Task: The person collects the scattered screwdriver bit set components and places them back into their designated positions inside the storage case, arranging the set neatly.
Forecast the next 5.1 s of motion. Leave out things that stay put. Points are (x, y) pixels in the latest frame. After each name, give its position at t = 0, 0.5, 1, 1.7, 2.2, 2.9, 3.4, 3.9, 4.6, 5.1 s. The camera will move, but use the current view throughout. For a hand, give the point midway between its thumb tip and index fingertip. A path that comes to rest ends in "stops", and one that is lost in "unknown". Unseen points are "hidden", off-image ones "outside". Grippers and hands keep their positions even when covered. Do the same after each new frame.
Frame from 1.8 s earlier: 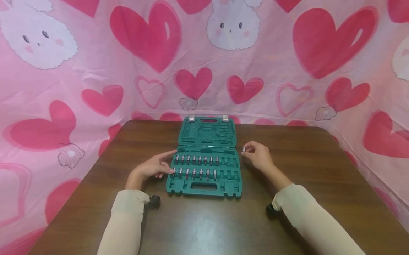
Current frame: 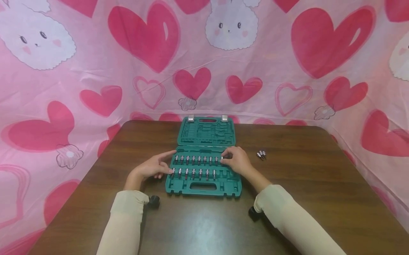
right hand: (221, 160) (223, 158) (223, 158) (228, 155) (242, 151) (256, 149) (263, 151) (266, 152) (268, 155) (260, 154)

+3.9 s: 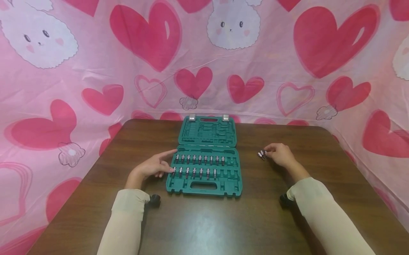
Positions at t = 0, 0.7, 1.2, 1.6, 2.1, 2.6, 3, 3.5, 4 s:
chrome socket screwdriver bit: (265, 152) (268, 154) (261, 152) (252, 155) (244, 158) (235, 162) (229, 164) (224, 166) (221, 170)
right hand: (267, 152) (269, 155) (260, 154) (251, 156) (244, 160) (235, 164) (229, 166) (224, 168) (220, 171)

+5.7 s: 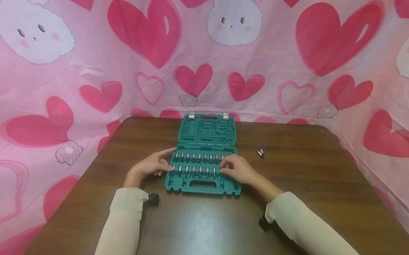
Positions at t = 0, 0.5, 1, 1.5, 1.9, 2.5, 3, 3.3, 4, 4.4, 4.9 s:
chrome socket screwdriver bit: (262, 152) (262, 152) (262, 152) (262, 152) (262, 152) (262, 151) (261, 151) (262, 152) (259, 153) (253, 152) (246, 153)
chrome socket screwdriver bit: (260, 154) (260, 154) (260, 154) (260, 154) (260, 154) (260, 154) (256, 157) (251, 163) stops
right hand: (220, 171) (229, 165) (247, 157) (256, 153) (262, 151) (263, 152) (262, 152) (262, 153) (260, 154) (253, 153) (246, 154)

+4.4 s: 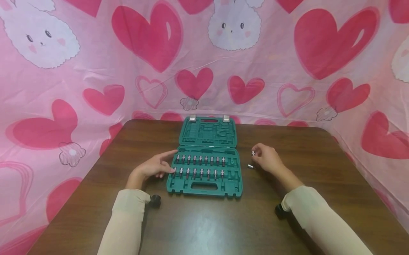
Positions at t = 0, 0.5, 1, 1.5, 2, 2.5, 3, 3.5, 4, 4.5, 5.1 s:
chrome socket screwdriver bit: (254, 154) (246, 155) (238, 154) (230, 156) (229, 160) stops
right hand: (254, 155) (246, 156) (238, 156) (230, 157) (229, 159) (230, 159) (230, 159) (239, 157) (246, 159) (250, 164) (250, 165)

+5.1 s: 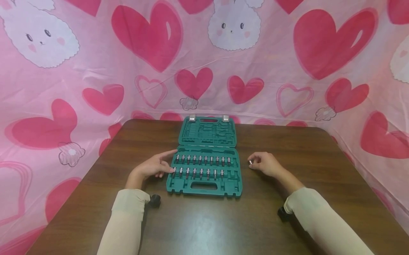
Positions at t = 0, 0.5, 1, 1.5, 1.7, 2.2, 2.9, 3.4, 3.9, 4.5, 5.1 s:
chrome socket screwdriver bit: (250, 163) (251, 162) (248, 161) (243, 160) (240, 162) (233, 166) (229, 170) (229, 173) stops
right hand: (249, 165) (251, 164) (249, 162) (243, 162) (239, 163) (233, 168) (227, 171) (228, 172) (229, 170) (230, 169) (235, 151)

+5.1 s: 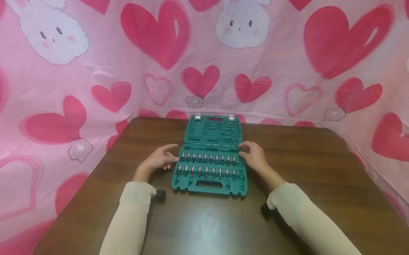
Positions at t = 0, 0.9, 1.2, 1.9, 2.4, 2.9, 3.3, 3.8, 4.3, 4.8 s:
left hand: (177, 153) (182, 143) (184, 140) (185, 136) (184, 133) (184, 123) (183, 114) (183, 108) (183, 103) (183, 107)
right hand: (240, 150) (240, 137) (240, 137) (240, 137) (240, 137) (242, 133) (246, 123) (248, 117) (247, 112) (246, 111)

